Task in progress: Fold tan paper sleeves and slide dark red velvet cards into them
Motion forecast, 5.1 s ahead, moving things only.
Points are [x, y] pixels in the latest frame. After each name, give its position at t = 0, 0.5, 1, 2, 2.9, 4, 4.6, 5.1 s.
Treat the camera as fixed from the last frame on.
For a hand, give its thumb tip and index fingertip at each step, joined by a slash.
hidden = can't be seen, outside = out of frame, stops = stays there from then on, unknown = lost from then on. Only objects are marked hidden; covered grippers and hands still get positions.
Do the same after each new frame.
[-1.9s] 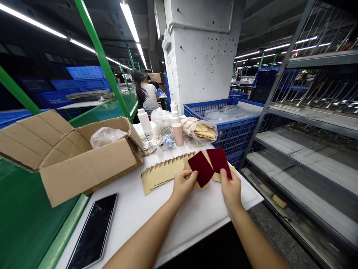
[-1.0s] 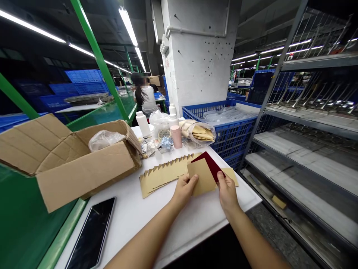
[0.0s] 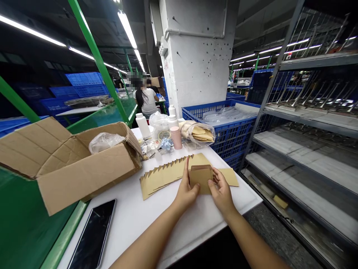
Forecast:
stack of tan-backed red velvet cards: [201, 179] [201, 179] [203, 180] [194, 173] [194, 172] [198, 174] [197, 168] [204, 176]
small batch of tan-backed velvet cards: [228, 177] [228, 177] [228, 177] [221, 176] [199, 170] hidden hidden hidden
left hand: [202, 184]/[187, 159] [198, 190]/[197, 172] [200, 191]/[204, 174] [190, 175]/[186, 162] [203, 181]/[205, 181] [197, 175]/[200, 178] [194, 173]/[201, 178] [202, 180]/[203, 189]
right hand: [209, 180]/[211, 168] [206, 185]/[209, 167] [207, 185]/[208, 172] [229, 182]/[225, 182] [210, 183]/[206, 183] [210, 184]/[220, 165] [205, 189]/[201, 172] [215, 180]/[215, 170]

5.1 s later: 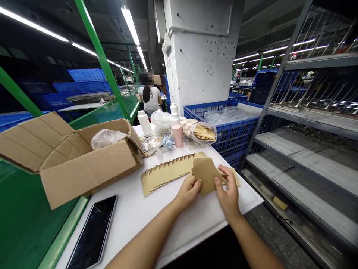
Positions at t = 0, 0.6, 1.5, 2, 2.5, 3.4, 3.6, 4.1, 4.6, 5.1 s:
stack of tan-backed red velvet cards: [205, 174] [204, 179] [207, 179] [207, 177] [201, 173] [194, 168] [199, 172] [201, 177] [203, 173] [205, 175]
small pile of tan-backed velvet cards: [235, 178] [235, 178] [235, 178] [235, 178] [235, 178] [222, 175] [218, 169] [207, 176] hidden hidden
left hand: [204, 179]/[204, 188] [199, 190]/[197, 163] [202, 190]/[205, 173] [202, 189]/[203, 172] [198, 178]/[194, 164] [192, 175]/[198, 172] [202, 177]/[204, 176] [204, 178]/[206, 188] [200, 175]/[205, 182] [202, 175]/[204, 184]
right hand: [216, 179]/[216, 169] [213, 180]/[217, 171] [210, 185]/[211, 171] [210, 185]/[212, 170] [220, 181]/[219, 169] [232, 175]/[230, 177] [225, 177]/[224, 178] [211, 187]/[208, 172] [212, 192]/[205, 171] [221, 178]/[221, 176]

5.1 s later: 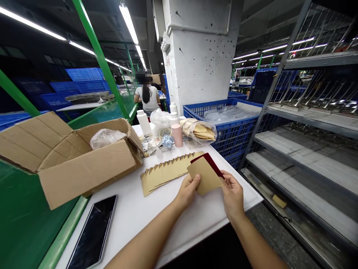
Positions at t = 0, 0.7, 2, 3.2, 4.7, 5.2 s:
stack of tan-backed red velvet cards: [205, 174] [205, 174] [212, 180] stops
left hand: [202, 174]/[204, 184] [205, 178]/[207, 176] [210, 194]/[204, 169] [205, 191]/[208, 176] [204, 187]/[203, 166] [206, 190]/[208, 172]
right hand: [221, 177]/[221, 175] [215, 186]/[216, 175] stops

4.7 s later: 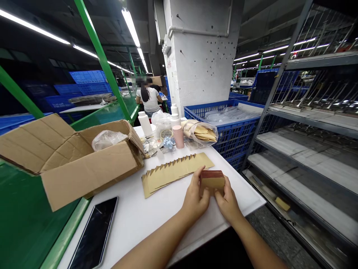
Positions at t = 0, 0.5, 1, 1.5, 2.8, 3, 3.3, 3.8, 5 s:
stack of tan-backed red velvet cards: [212, 181] [212, 180] [210, 182] [211, 182] [222, 161] stops
single tan-backed velvet card: hidden hidden hidden hidden hidden hidden hidden [220, 162] [189, 161]
left hand: [205, 189]/[204, 168] [207, 192]/[209, 174] [203, 192]/[206, 175] [204, 192]/[207, 178] [198, 180]/[198, 172] [196, 180]/[197, 172] [197, 181]/[198, 173] [198, 181]/[199, 173] [190, 175]/[182, 157]
right hand: [216, 189]/[218, 172] [215, 189]/[216, 174] [215, 187]/[215, 178] [215, 187]/[216, 178] [216, 153]/[212, 152] [216, 156]/[212, 154] [217, 156]/[211, 153] [217, 158]/[213, 155] [189, 168]/[188, 171]

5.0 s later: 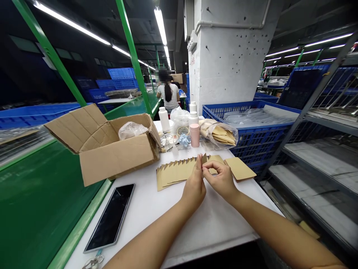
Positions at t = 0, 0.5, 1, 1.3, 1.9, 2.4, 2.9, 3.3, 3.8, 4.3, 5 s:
single tan-backed velvet card: [205, 162] [204, 162] [204, 162] [204, 162] [204, 163] [206, 167] [204, 167] [205, 169] [206, 177] [206, 182] [207, 183]

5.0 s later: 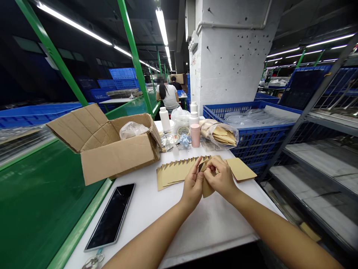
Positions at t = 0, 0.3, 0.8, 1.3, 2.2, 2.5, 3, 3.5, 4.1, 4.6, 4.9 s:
single tan-backed velvet card: [207, 183] [206, 181] [209, 179] [208, 182] [219, 163] stops
left hand: [204, 171]/[201, 157] [203, 171]/[197, 156] [204, 171]/[195, 155] [204, 168]/[200, 171] [207, 190]/[216, 181] [209, 191]/[216, 181] [215, 194]/[218, 177] [221, 193]/[220, 178] [208, 187]/[210, 176] [212, 184]/[212, 175] [213, 184]/[213, 176]
right hand: [210, 170]/[210, 173] [205, 168]/[206, 170] [205, 166]/[207, 159] [206, 164]/[204, 164] [223, 159]/[222, 156] [219, 161]/[221, 159] [218, 168]/[221, 160] [218, 172]/[215, 168] [217, 171]/[217, 174] stops

